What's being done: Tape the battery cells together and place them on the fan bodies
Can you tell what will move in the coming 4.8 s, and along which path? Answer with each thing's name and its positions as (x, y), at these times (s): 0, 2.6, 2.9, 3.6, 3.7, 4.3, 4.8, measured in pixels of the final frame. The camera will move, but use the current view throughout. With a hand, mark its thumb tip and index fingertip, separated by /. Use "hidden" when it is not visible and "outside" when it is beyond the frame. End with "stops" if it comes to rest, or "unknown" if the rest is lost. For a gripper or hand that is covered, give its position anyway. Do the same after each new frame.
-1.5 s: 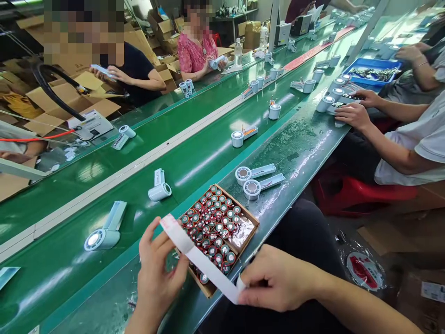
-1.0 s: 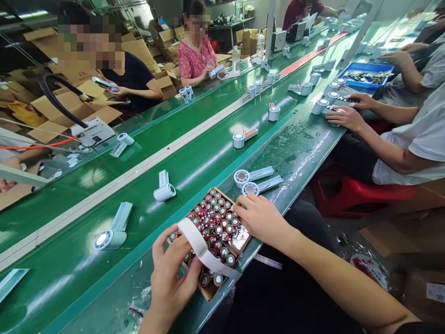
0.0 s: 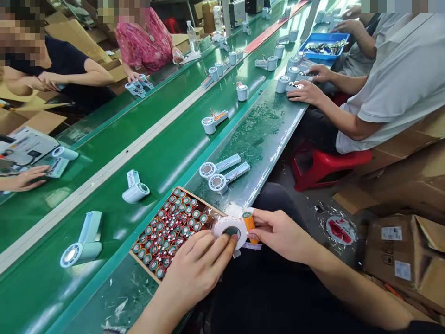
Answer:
white tape roll: (230, 232) (171, 240) (171, 240) (171, 240) (171, 240) (171, 240) (181, 239)
orange battery cell: (250, 228) (249, 147) (198, 133) (196, 146) (195, 143) (189, 128) (187, 134)
light blue fan body: (135, 188) (200, 151) (200, 152) (193, 149) (191, 149) (184, 133) (181, 141)
left hand: (223, 251)/(237, 240) (201, 157)/(198, 155) (203, 156)/(200, 153) (206, 144)/(203, 143) (206, 143)/(203, 142) (188, 141)/(185, 139) (179, 261)/(184, 246)
right hand: (246, 230)/(244, 230) (250, 151)/(255, 136) (207, 144)/(201, 134) (203, 155)/(202, 150) (202, 158)/(203, 152) (242, 151)/(236, 149) (279, 212)/(274, 203)

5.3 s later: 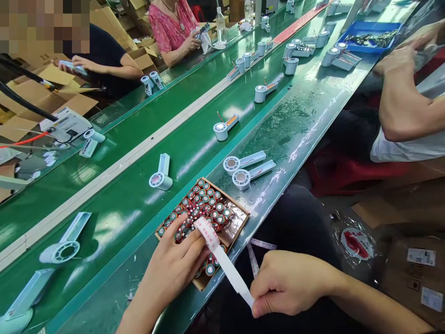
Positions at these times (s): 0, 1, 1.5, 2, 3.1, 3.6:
white tape roll: (206, 234) (237, 247) (167, 219) (175, 239) (272, 223) (264, 210)
orange battery cell: hidden hidden hidden hidden (308, 211) (290, 193)
left hand: (206, 247)/(210, 243) (228, 257)/(240, 248) (172, 236)/(176, 229) (189, 254)/(190, 244) (261, 235)/(273, 227) (266, 222)/(270, 212)
right hand: (252, 314)/(268, 314) (256, 229)/(253, 241) (256, 271)/(242, 268) (229, 216)/(226, 212) (291, 217)/(277, 202) (285, 200)/(284, 191)

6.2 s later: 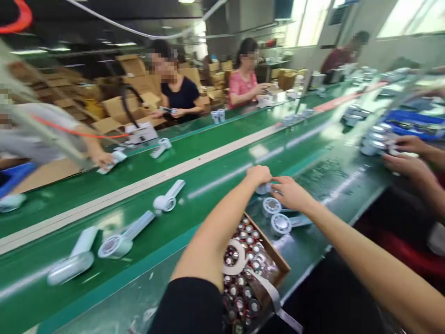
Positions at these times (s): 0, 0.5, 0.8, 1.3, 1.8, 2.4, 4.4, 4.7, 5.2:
white tape roll: (233, 257) (233, 257) (240, 251) (231, 249) (257, 263) (298, 295) (237, 246) stops
orange battery cell: (261, 176) (252, 170) (302, 138) stops
orange battery cell: hidden hidden hidden hidden hidden (368, 285) (428, 243) (346, 186) (276, 170)
light blue fan body: (264, 187) (257, 178) (309, 144) stops
light blue fan body: (168, 198) (168, 198) (168, 198) (168, 198) (168, 198) (168, 198) (241, 171) (268, 178) (269, 181)
right hand: (275, 193)/(271, 192) (291, 222)/(282, 217) (273, 295)/(274, 285) (287, 291)/(286, 288) (268, 242)/(270, 240) (332, 287)/(309, 270) (406, 243)/(396, 224) (323, 191)/(319, 177) (271, 178)/(267, 169)

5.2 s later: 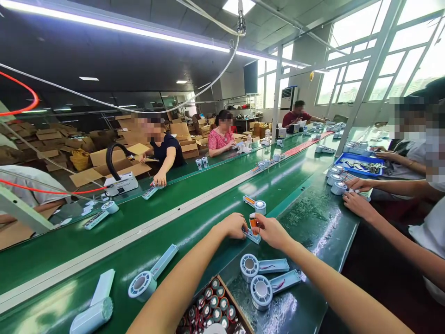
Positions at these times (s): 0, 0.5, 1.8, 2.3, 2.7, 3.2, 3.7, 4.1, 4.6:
white tape roll: (214, 330) (214, 330) outside outside outside outside outside outside outside
orange battery cell: (254, 225) (255, 225) (272, 194) stops
light blue fan body: (250, 235) (250, 229) (272, 202) stops
left hand: (251, 236)/(247, 234) (251, 222)/(248, 221) outside/(238, 333) outside outside outside outside outside outside

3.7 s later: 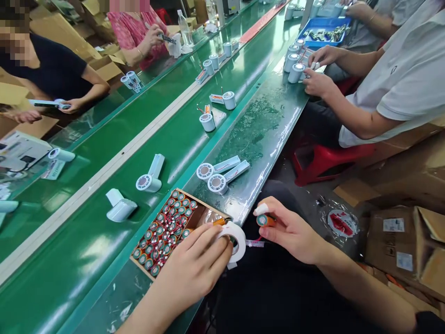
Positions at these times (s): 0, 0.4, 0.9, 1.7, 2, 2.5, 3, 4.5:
white tape roll: (232, 243) (246, 244) (255, 245) (179, 234) stops
orange battery cell: (266, 221) (269, 235) (265, 212) (322, 179) (307, 159) (197, 137) (203, 140) (195, 128)
light blue fan body: (150, 175) (150, 175) (150, 175) (158, 157) (186, 150) (199, 149) (204, 148) (189, 132)
left hand: (226, 254)/(232, 246) (245, 255)/(250, 246) (261, 269)/(265, 261) (176, 165)/(166, 165) (180, 162)/(184, 155) (195, 159)/(199, 154) (205, 153)/(201, 149) (188, 138)/(187, 133)
right hand: (260, 231)/(254, 218) (260, 234)/(258, 234) (269, 204)/(271, 189) (321, 175)/(325, 168) (300, 155)/(304, 145) (199, 142)/(194, 134) (206, 145)/(205, 144) (233, 182)/(221, 175)

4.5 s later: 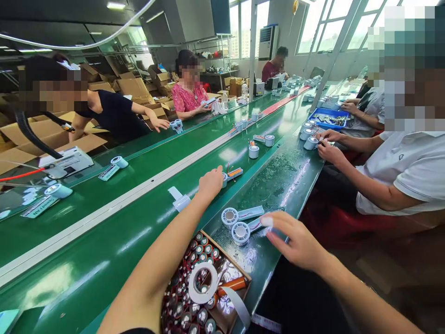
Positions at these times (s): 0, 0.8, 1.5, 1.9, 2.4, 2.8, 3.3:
white tape roll: (203, 282) (203, 307) (184, 302) (189, 301) (238, 326) (273, 304) (284, 281)
orange battery cell: (234, 173) (275, 180) stops
orange battery cell: hidden hidden hidden hidden (290, 320) (306, 304) (323, 270)
light blue fan body: (229, 176) (269, 184) stops
left hand: (224, 180)/(223, 175) (193, 330)/(201, 321) (184, 331)/(188, 321) (187, 328)/(192, 319) outside (278, 326)/(287, 318) (284, 296)/(299, 291)
right hand: (270, 235)/(260, 225) outside (223, 302)/(222, 301) (222, 309)/(220, 303) (291, 317)/(281, 299) (305, 303)/(293, 288) (329, 265)/(316, 251)

